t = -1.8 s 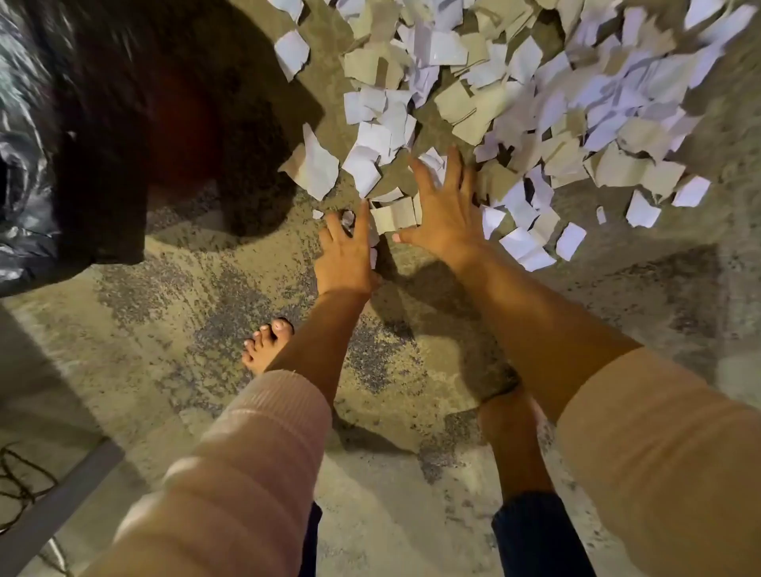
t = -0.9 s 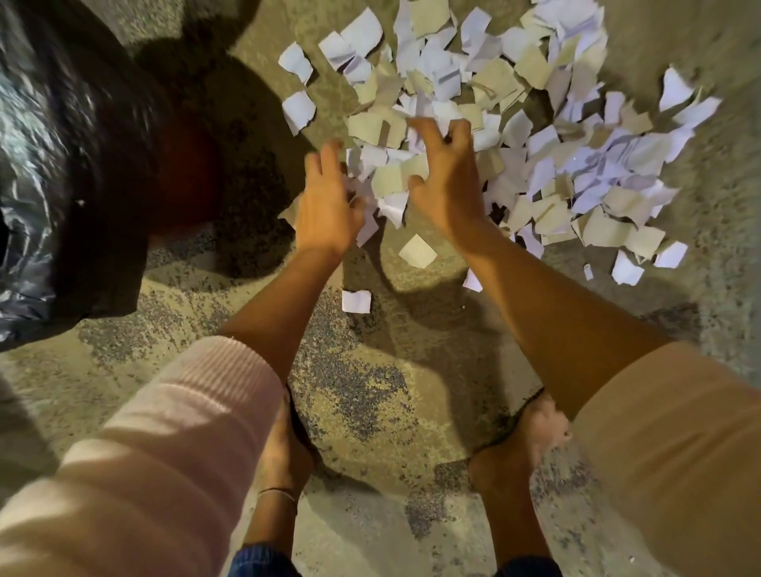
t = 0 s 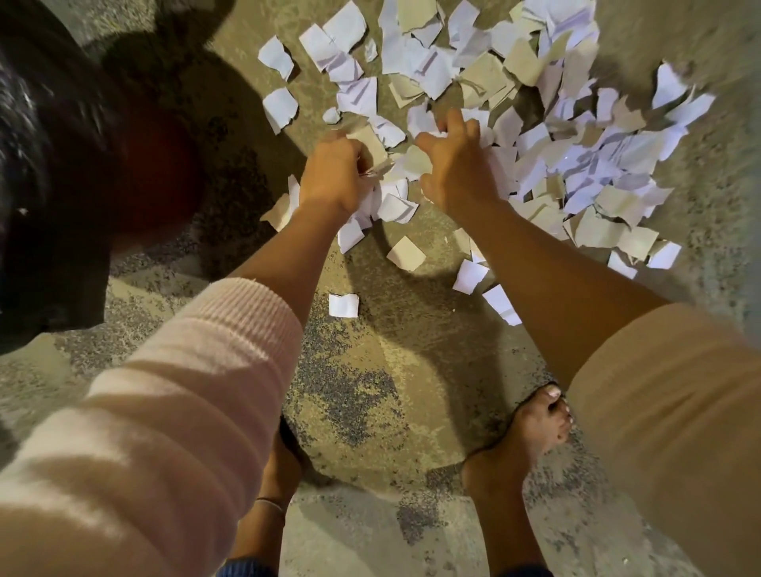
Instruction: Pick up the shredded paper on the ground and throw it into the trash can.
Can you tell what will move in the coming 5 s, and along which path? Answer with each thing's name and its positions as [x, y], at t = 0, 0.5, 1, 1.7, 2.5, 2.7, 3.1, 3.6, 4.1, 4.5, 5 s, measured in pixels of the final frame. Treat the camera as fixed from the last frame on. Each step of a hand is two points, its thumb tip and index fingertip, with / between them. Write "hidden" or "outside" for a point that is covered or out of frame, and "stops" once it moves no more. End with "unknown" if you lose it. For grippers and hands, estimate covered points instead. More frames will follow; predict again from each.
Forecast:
handful of white and beige paper scraps: [366, 152] [356, 175] [324, 120] outside [28, 182] [46, 185] [46, 185] [46, 185] hidden hidden hidden
handful of white and beige paper scraps: [421, 143] [429, 174] [411, 126] outside [62, 149] [57, 133] [57, 133] [57, 133] hidden hidden hidden
handful of white and beige paper scraps: hidden hidden hidden hidden hidden hidden hidden [319, 184] [319, 184] [341, 188] [361, 194]
left hand: [364, 174]/[363, 170] [338, 210]/[353, 199] [276, 160]/[288, 144] outside outside outside outside [309, 206]/[282, 160] [361, 259]/[298, 172] [358, 236]/[339, 143] [354, 226]/[365, 183]
right hand: [434, 165]/[422, 135] [430, 189]/[433, 158] [399, 147]/[410, 95] outside outside outside outside [370, 199]/[377, 130] [393, 229]/[398, 158] [385, 232]/[375, 129] [387, 205]/[380, 176]

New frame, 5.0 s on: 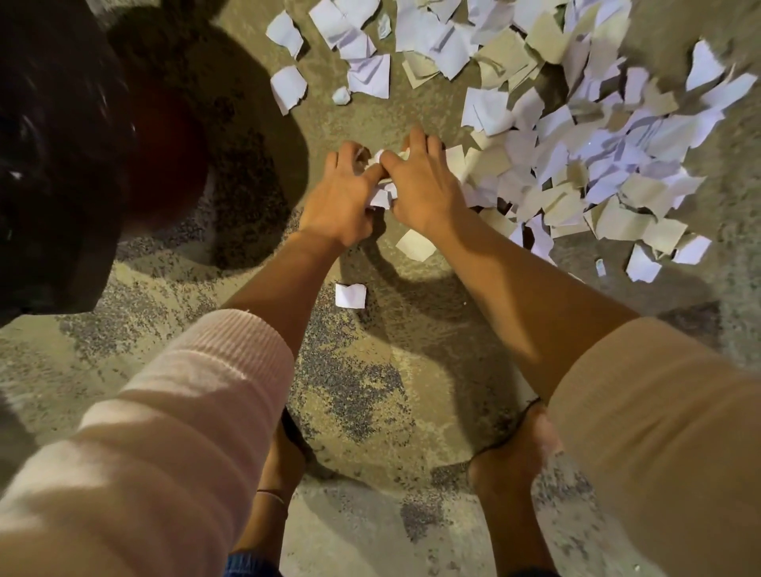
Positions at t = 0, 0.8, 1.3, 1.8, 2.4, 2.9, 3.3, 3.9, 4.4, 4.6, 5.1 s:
handful of white and beige paper scraps: [371, 178] [365, 177] [339, 142] [122, 23] outside [31, 163] [31, 163] [31, 163] hidden hidden hidden
handful of white and beige paper scraps: [390, 173] [438, 178] [439, 169] [281, 30] [21, 71] [39, 107] [39, 107] [39, 107] hidden hidden hidden
handful of white paper scraps: hidden hidden hidden hidden hidden hidden [344, 298] [344, 298] [355, 296] [358, 297] [329, 276]
handful of white and beige paper scraps: hidden hidden hidden hidden hidden hidden hidden [410, 247] [410, 247] [409, 244] [385, 251]
left hand: [363, 213]/[375, 167] [351, 195]/[354, 173] [310, 170]/[314, 129] outside outside outside outside [310, 240]/[300, 200] [356, 305]/[341, 270] [352, 298]/[339, 269] [327, 276]/[314, 266]
right hand: [398, 192]/[391, 161] [446, 206]/[448, 172] [448, 197]/[457, 150] [185, 0]/outside outside outside outside [411, 209]/[399, 162] [414, 267]/[419, 237] [417, 254]/[427, 224] [396, 245]/[399, 235]

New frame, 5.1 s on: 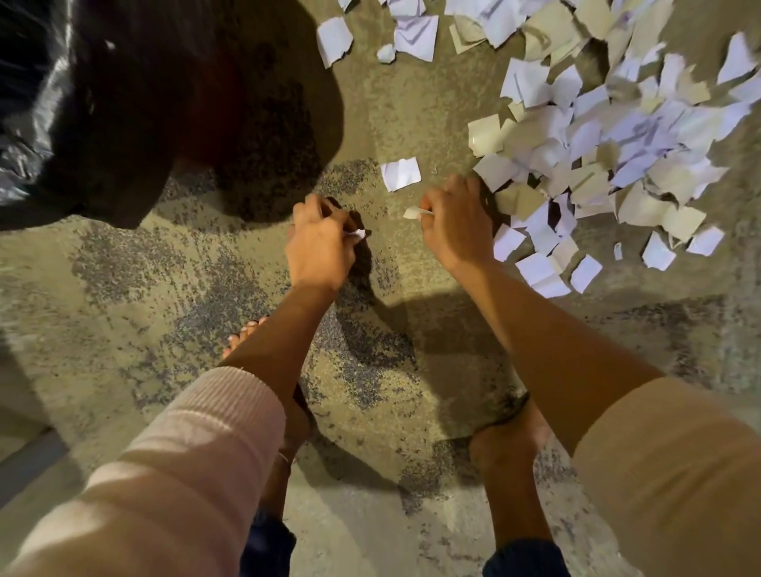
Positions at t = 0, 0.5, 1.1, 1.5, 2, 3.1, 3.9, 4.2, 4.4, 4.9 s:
handful of white paper scraps: [356, 236] [349, 223] [435, 208] [488, 210] [500, 184] [416, 70] outside [60, 88] stops
handful of white and beige paper scraps: [416, 213] [388, 197] [484, 206] [509, 220] [522, 176] [503, 82] outside [103, 38] stops
left hand: [354, 236]/[341, 225] [339, 221]/[334, 205] [440, 212]/[437, 198] [494, 206]/[500, 199] [495, 185]/[512, 184] [452, 62]/[446, 64] outside outside outside outside
right hand: [426, 209]/[429, 200] [416, 195]/[400, 174] [503, 214]/[502, 204] [530, 231]/[518, 229] [553, 195]/[544, 188] [568, 65]/[569, 61] outside outside outside outside

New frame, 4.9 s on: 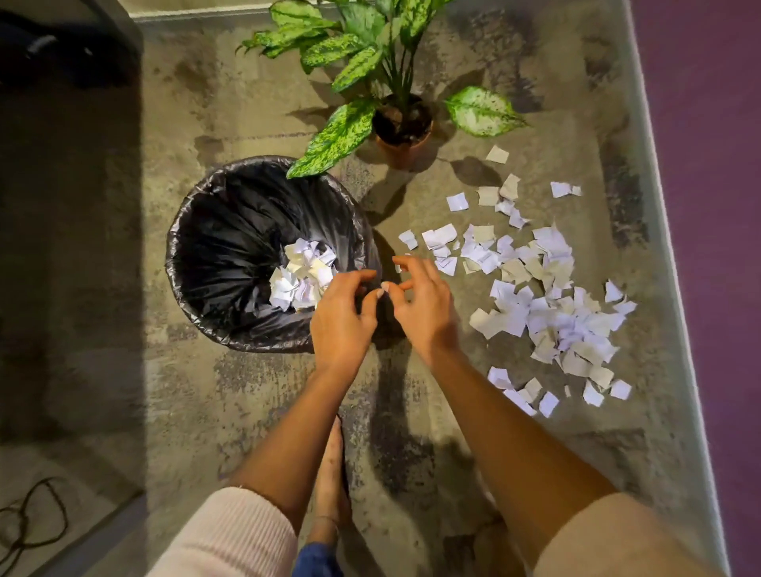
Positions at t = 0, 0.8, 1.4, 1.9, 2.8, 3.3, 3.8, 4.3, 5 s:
handful of white and beige paper scraps: [499, 378] [499, 378] [501, 390] [509, 367] [520, 349] [512, 339] [488, 324] [443, 299] [286, 248]
handful of white and beige paper scraps: [530, 397] [530, 397] [527, 396] [548, 361] [551, 352] [555, 358] [550, 342] [505, 321] [341, 234]
left hand: [377, 288]/[373, 274] [502, 407]/[499, 379] [498, 390]/[502, 373] [511, 360]/[512, 349] [527, 342]/[549, 321] [518, 341]/[523, 334] [503, 331]/[503, 327] [470, 310]/[459, 307] [294, 262]/[290, 261]
right hand: [388, 283]/[394, 261] [524, 416]/[536, 396] [528, 410]/[531, 390] [549, 364]/[556, 351] [546, 359]/[560, 335] [558, 372]/[562, 351] [554, 354]/[559, 333] [509, 334]/[511, 307] [348, 259]/[344, 226]

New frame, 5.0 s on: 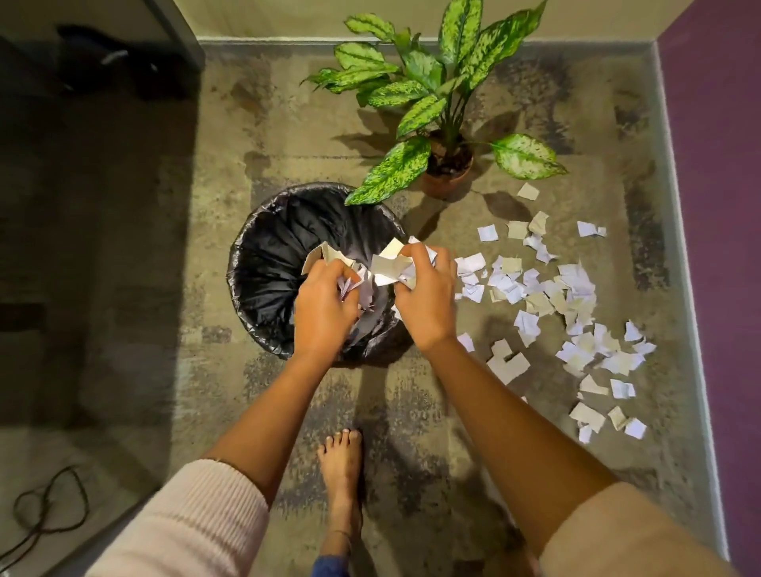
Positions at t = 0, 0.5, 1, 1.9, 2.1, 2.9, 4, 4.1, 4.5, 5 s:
handful of white and beige paper scraps: [337, 268] [335, 286] [342, 286] [342, 286] hidden hidden hidden hidden hidden hidden
handful of white and beige paper scraps: [397, 263] [361, 273] [359, 295] hidden hidden hidden hidden hidden hidden hidden
small bunch of beige and white paper scraps: hidden [508, 364] [508, 364] [508, 364] [508, 364] [519, 407] [497, 358] stops
left hand: [354, 285]/[351, 285] [332, 306]/[328, 278] [349, 308]/[342, 281] [497, 399]/[497, 388] [501, 425]/[499, 412] [504, 425]/[500, 417] [476, 364]/[472, 354] [476, 360]/[473, 352] stops
right hand: [402, 286]/[402, 256] [354, 291]/[357, 259] [375, 295]/[375, 267] [537, 396]/[535, 382] [533, 426]/[531, 413] [516, 410]/[531, 399] [510, 376]/[500, 370] [512, 375]/[500, 368] [508, 376]/[501, 372] [509, 370]/[494, 352]

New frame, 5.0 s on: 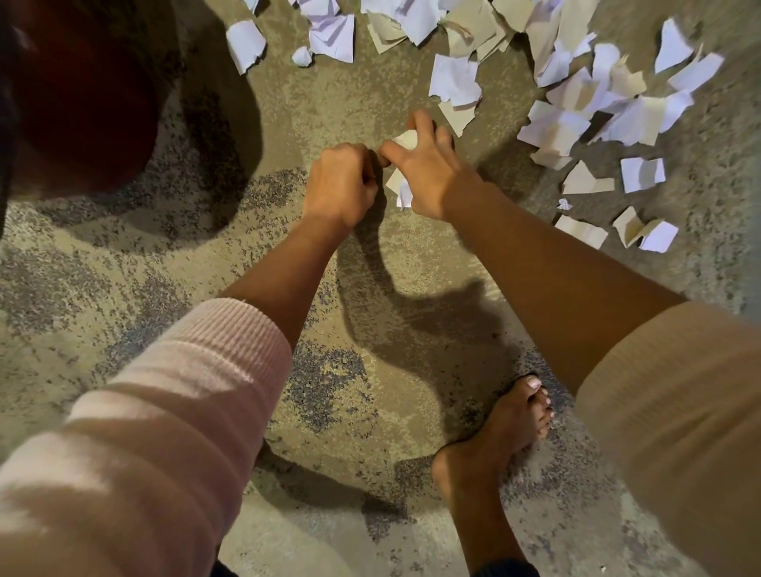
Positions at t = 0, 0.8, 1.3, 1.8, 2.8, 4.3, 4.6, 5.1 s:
small bunch of beige and white paper scraps: [402, 173] [426, 178] [405, 168] [413, 166] hidden hidden hidden hidden
left hand: [361, 178]/[362, 173] [347, 197]/[345, 192] [342, 197]/[341, 196] [344, 191]/[343, 191] unknown
right hand: [428, 188]/[396, 158] [442, 168]/[438, 163] [412, 166]/[415, 154] [419, 153]/[435, 138] unknown

